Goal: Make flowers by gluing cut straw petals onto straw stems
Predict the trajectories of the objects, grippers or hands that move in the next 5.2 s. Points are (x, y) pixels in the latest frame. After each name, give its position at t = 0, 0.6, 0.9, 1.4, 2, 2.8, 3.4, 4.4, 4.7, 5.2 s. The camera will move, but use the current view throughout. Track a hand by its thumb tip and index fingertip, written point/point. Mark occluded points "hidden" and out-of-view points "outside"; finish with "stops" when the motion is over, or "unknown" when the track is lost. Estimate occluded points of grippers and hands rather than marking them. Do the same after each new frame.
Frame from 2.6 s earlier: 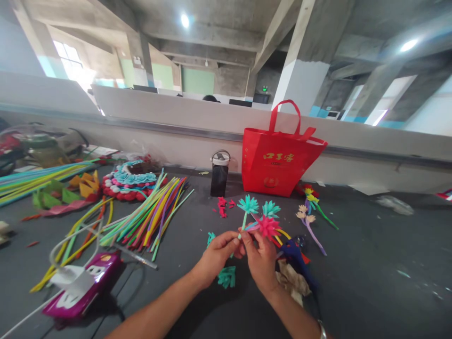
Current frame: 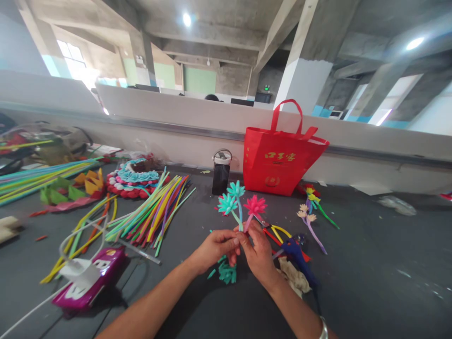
bunch of teal and pink straw flowers: (240, 213) (249, 211) (254, 223) (246, 214) (237, 218) (232, 225) (242, 215) (256, 225) (249, 226) (249, 222)
right hand: (240, 232)/(236, 234) (239, 232)/(235, 233) (242, 232)/(237, 237) (246, 229)/(242, 234) (244, 234)/(242, 234) (248, 234)/(241, 232) (243, 233)/(241, 227) (244, 233)/(245, 229) (242, 231)/(243, 224) (244, 231)/(242, 223)

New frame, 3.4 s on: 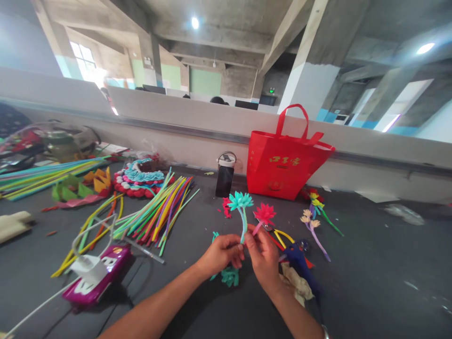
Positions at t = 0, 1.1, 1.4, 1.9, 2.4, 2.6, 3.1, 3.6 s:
bunch of teal and pink straw flowers: (246, 218) (260, 229) (253, 229) (253, 225) (245, 216) (232, 208) (211, 208) (200, 207)
left hand: (248, 247)/(245, 253) (248, 249)/(244, 257) (247, 247)/(241, 258) (247, 246)/(242, 253) (241, 234)/(237, 243) (238, 229)/(235, 235) (211, 224)/(206, 228) (210, 232)/(209, 234)
right hand: (247, 236)/(245, 230) (248, 236)/(249, 232) (246, 234)/(247, 227) (248, 234)/(246, 225) (249, 233)/(246, 226) (247, 233)/(243, 225) (242, 236)/(240, 227) (228, 252)/(239, 220)

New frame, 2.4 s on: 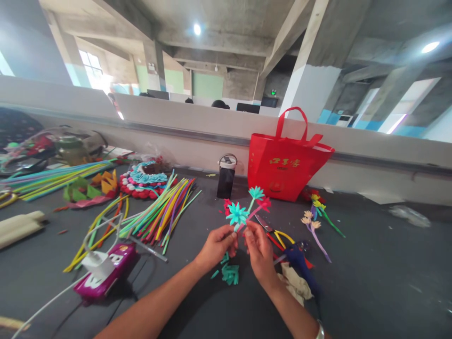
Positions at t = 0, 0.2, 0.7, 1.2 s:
bunch of teal and pink straw flowers: (245, 216) (232, 208) (212, 208) (201, 207)
left hand: (241, 233)/(237, 243) (238, 229)/(235, 234) (212, 223)/(207, 228) (211, 230)/(210, 233)
right hand: (249, 233)/(246, 226) (246, 233)/(244, 225) (242, 236)/(241, 227) (228, 251)/(239, 220)

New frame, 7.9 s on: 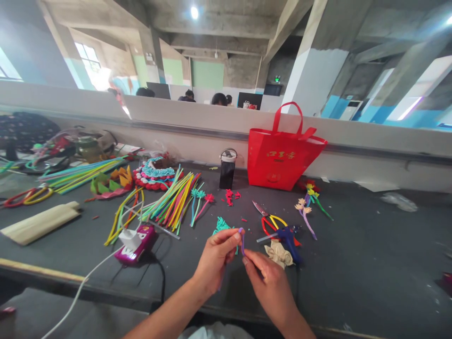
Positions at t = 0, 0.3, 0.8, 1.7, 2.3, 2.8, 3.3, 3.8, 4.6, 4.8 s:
purple straw: (242, 233) (246, 240) (255, 248) (246, 252) (239, 217) (236, 219) (237, 220) (237, 225) (239, 223) (239, 222)
left hand: (241, 236)/(243, 233) (246, 245)/(251, 244) (256, 257)/(254, 261) (254, 255)/(249, 259) (245, 220)/(241, 222) (237, 219)/(237, 220) (240, 219)/(239, 225) stops
right hand: (247, 259)/(239, 253) (253, 259)/(244, 262) (264, 248)/(251, 239) (249, 257)/(243, 246) (242, 221)/(237, 214) (239, 221)/(237, 218) (240, 221)/(239, 221) (242, 223)/(240, 225) stops

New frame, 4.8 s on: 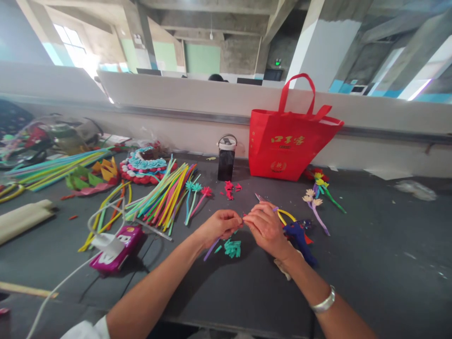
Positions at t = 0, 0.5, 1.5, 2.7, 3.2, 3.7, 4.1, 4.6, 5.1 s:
left hand: (245, 221)/(241, 226) (246, 222)/(244, 227) (242, 223)/(241, 227) (236, 213)/(235, 221) (243, 229)/(241, 236) (242, 217)/(241, 225) (239, 226)/(240, 233) (247, 222)/(244, 231) (240, 219)/(241, 228)
right hand: (247, 220)/(243, 222) (247, 221)/(242, 222) (248, 218)/(244, 218) (244, 224)/(241, 223) (249, 220)/(245, 221) (243, 222)/(245, 233) (247, 226)/(247, 233) (248, 217)/(250, 229) (244, 223)/(245, 233)

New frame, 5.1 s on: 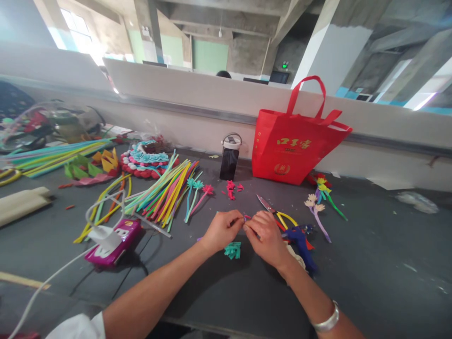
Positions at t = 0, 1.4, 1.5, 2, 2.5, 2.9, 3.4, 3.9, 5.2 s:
left hand: (242, 220)/(242, 229) (245, 221)/(244, 233) (244, 220)/(244, 230) (240, 223)/(243, 227) (237, 219)/(239, 228) (237, 230)/(241, 235) (245, 221)/(244, 232) (243, 223)/(243, 228) (246, 225)/(248, 231)
right hand: (245, 225)/(246, 235) (249, 219)/(251, 230) (248, 220)/(250, 231) (248, 219)/(249, 229) (244, 225)/(242, 231) (248, 224)/(248, 230) (247, 217)/(249, 227) stops

